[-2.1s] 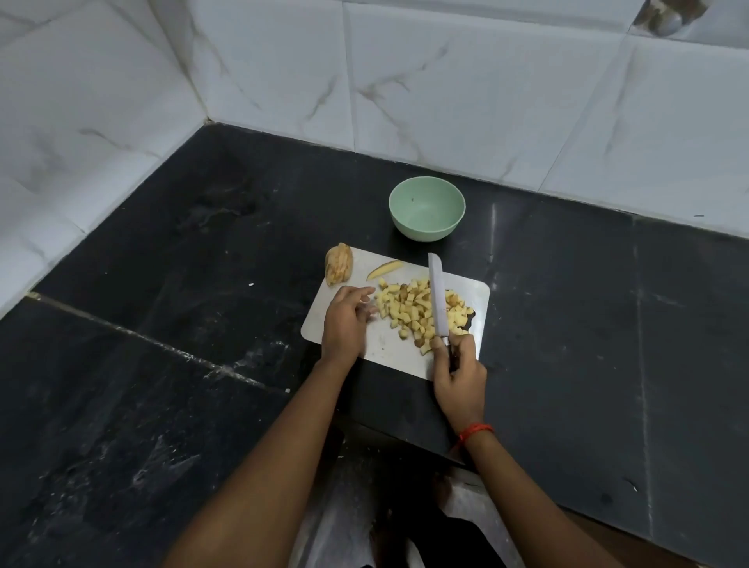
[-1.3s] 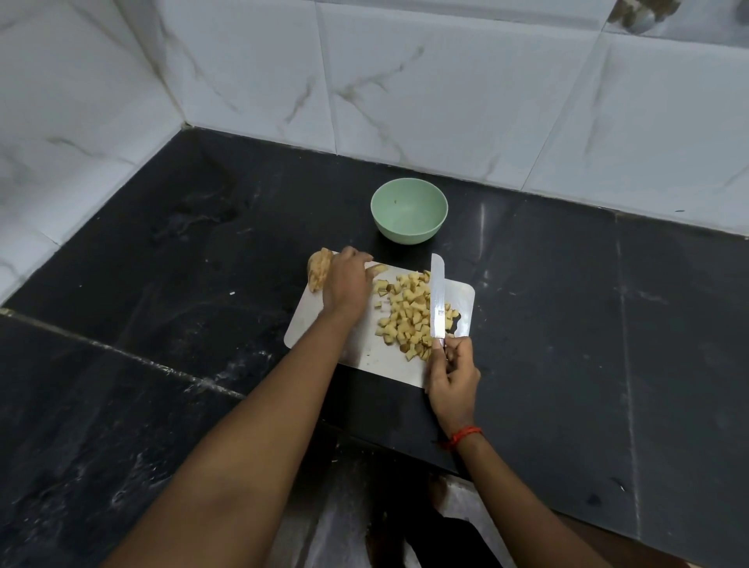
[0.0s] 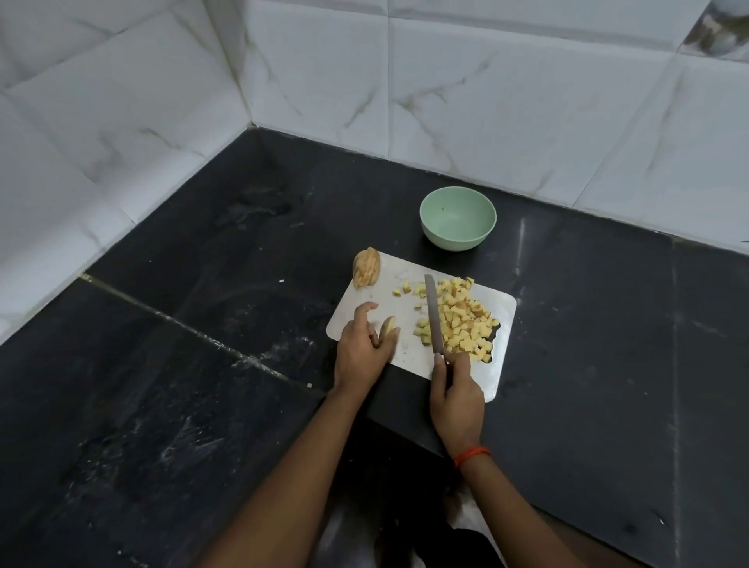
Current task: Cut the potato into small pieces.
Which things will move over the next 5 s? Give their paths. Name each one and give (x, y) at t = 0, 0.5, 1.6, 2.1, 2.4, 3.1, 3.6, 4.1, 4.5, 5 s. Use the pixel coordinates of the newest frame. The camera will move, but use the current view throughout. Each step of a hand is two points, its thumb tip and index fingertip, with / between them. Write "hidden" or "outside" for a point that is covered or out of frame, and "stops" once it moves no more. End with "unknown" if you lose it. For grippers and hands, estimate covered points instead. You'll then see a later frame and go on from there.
kitchen knife: (435, 323) (430, 324) (399, 335) (402, 341) (392, 317) (407, 368) (402, 344) (391, 340) (427, 316) (438, 321)
left hand: (398, 327)/(380, 310) (384, 338)/(387, 331) (381, 326)/(384, 330) (383, 322)/(386, 329) (385, 322)/(387, 331) (381, 325)/(387, 329) (381, 327)/(388, 335) (375, 325)/(381, 330) (376, 328)/(379, 339) (390, 324)/(396, 324)
right hand: (438, 359)/(443, 370) (437, 359)/(441, 368) (410, 365)/(418, 375) (411, 370)/(414, 373) (402, 351)/(399, 341) (429, 435)/(428, 424) (408, 379)/(415, 382) (409, 400)/(406, 373) (433, 352)/(438, 363) (441, 359)/(446, 368)

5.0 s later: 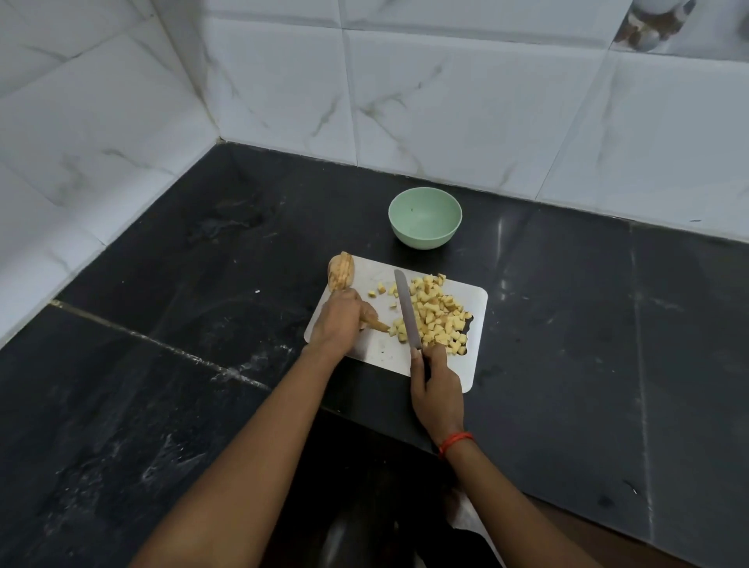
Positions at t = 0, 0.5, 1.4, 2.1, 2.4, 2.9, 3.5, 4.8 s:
kitchen knife: (410, 317) (408, 317) (407, 318) (380, 327) (393, 342) (382, 336) stops
left hand: (366, 325)/(372, 325) (363, 322)/(356, 315) (353, 317)/(357, 302) (363, 327)/(360, 321) (364, 328)/(361, 321) (367, 329)/(366, 324) stops
right hand: (416, 354)/(421, 363) (415, 354)/(421, 361) (414, 354)/(420, 362) (394, 358)/(399, 358) (405, 390)/(411, 391) (396, 368)/(399, 367) (398, 376)/(405, 378) (402, 396)/(402, 379)

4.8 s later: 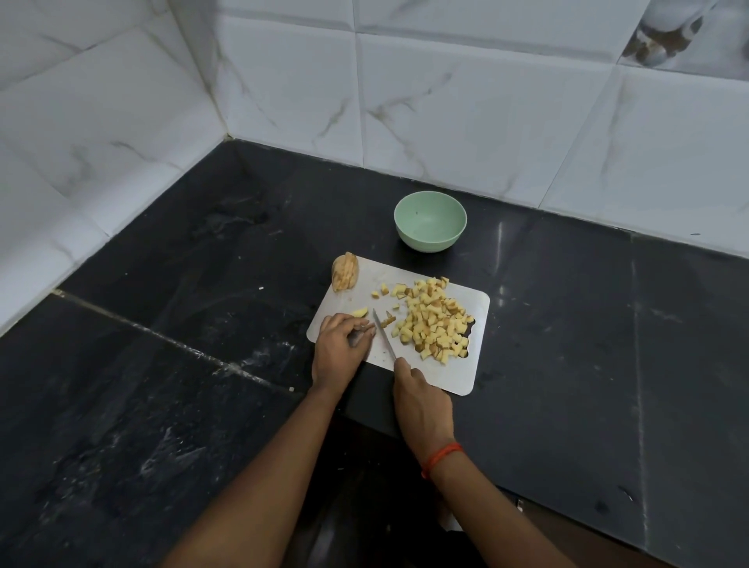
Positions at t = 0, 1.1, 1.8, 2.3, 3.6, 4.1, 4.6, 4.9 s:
pale potato strip: (359, 313) (359, 313) (359, 313) (350, 316) (354, 331) stops
left hand: (371, 331)/(367, 325) (367, 332)/(367, 327) (372, 333)/(370, 325) (348, 323)/(341, 310) (363, 331)/(357, 324) stops
right hand: (403, 396)/(403, 379) (403, 392)/(410, 385) (402, 401)/(406, 386) (391, 376)/(401, 380) (395, 401)/(397, 391) (385, 367)/(393, 371) (398, 383)/(402, 387) (387, 370)/(394, 375)

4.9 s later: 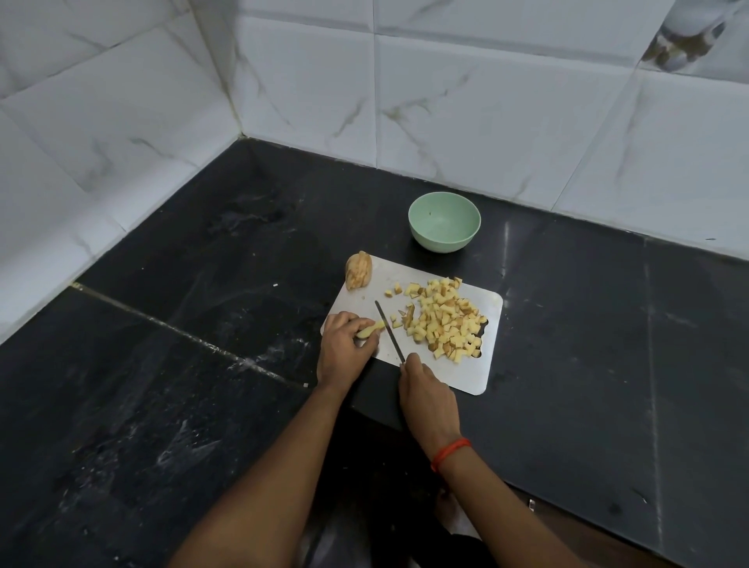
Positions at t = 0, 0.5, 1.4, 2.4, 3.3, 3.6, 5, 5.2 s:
kitchen knife: (392, 336) (391, 336) (391, 338) (394, 344) (391, 340) (388, 341) (386, 344) (395, 356)
right hand: (401, 368)/(408, 373) (402, 366)/(409, 374) (404, 367)/(412, 375) (407, 374)/(414, 383) (400, 375)/(410, 382) (400, 371)/(408, 376) (395, 369)/(402, 373) (406, 389)/(416, 397)

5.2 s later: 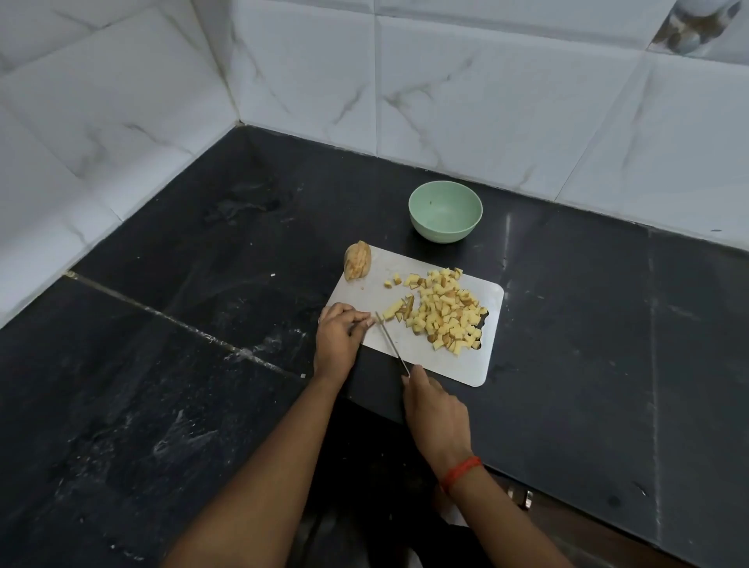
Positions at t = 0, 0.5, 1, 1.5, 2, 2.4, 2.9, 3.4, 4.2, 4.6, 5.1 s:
kitchen knife: (393, 347) (454, 300) (453, 301) (451, 301) (453, 301) (453, 303) (403, 299) (386, 311) (380, 295) (390, 330) (395, 333)
thick potato wedge with skin: (352, 261) (352, 261) (355, 256) (347, 254) (353, 308) (364, 325) (382, 320) stops
left hand: (370, 320)/(367, 316) (395, 310)/(397, 297) (353, 256)/(346, 251) (344, 258)/(339, 253) (367, 323)/(366, 306) (357, 337)/(359, 301) (387, 328)/(377, 301) (380, 323)/(374, 301) (378, 322)/(375, 302) (376, 323)/(374, 308) (376, 322)/(372, 302)
right hand: (404, 380)/(414, 388) (459, 336)/(460, 349) (457, 336)/(457, 347) (456, 336)/(457, 347) (457, 337)/(459, 347) (456, 336)/(460, 348) (413, 334)/(417, 347) (400, 342)/(402, 340) (393, 331)/(390, 312) (410, 377)/(405, 355) (402, 375)/(408, 379)

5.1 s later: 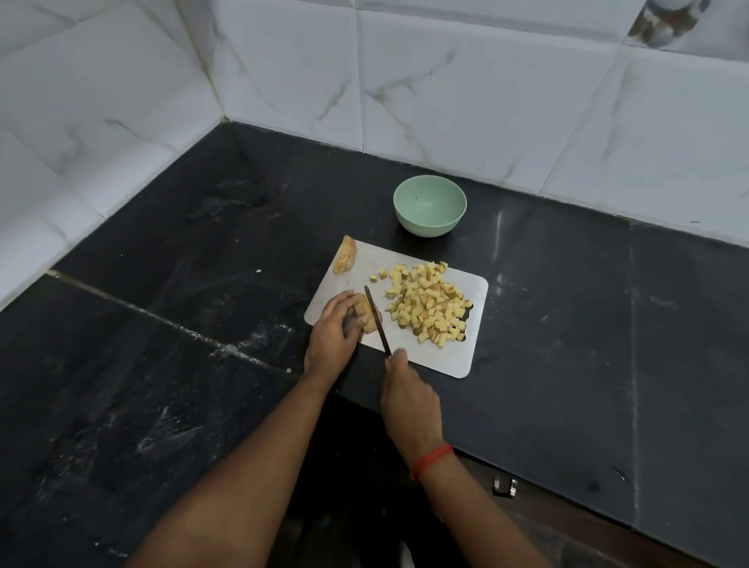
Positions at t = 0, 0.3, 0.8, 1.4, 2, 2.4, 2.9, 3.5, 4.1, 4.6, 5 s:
kitchen knife: (379, 326) (370, 307) (398, 300) (402, 297) (401, 297) (386, 309) (382, 310) (391, 324) (380, 310) (378, 307) (383, 320)
thick potato wedge with skin: (366, 314) (365, 314) (375, 311) (346, 293) (336, 288) stops
potato strip with brown skin: hidden hidden (383, 309) (383, 309) (376, 312) (372, 314) stops
left hand: (362, 316)/(357, 296) (357, 315)/(358, 302) (385, 329)/(363, 289) (356, 301)/(354, 269) (374, 320)/(367, 324) (373, 318)/(367, 327) (373, 318)/(367, 327) (371, 317)/(367, 325) (372, 315)/(371, 316) stops
right hand: (387, 367)/(392, 371) (383, 341)/(384, 327) (404, 337)/(403, 345) (409, 332)/(410, 341) (406, 333)/(406, 339) (396, 344)/(400, 334) (393, 341)/(397, 334) (405, 369)/(405, 359) (392, 342)/(396, 336) (391, 337)/(393, 324) (397, 359)/(398, 349)

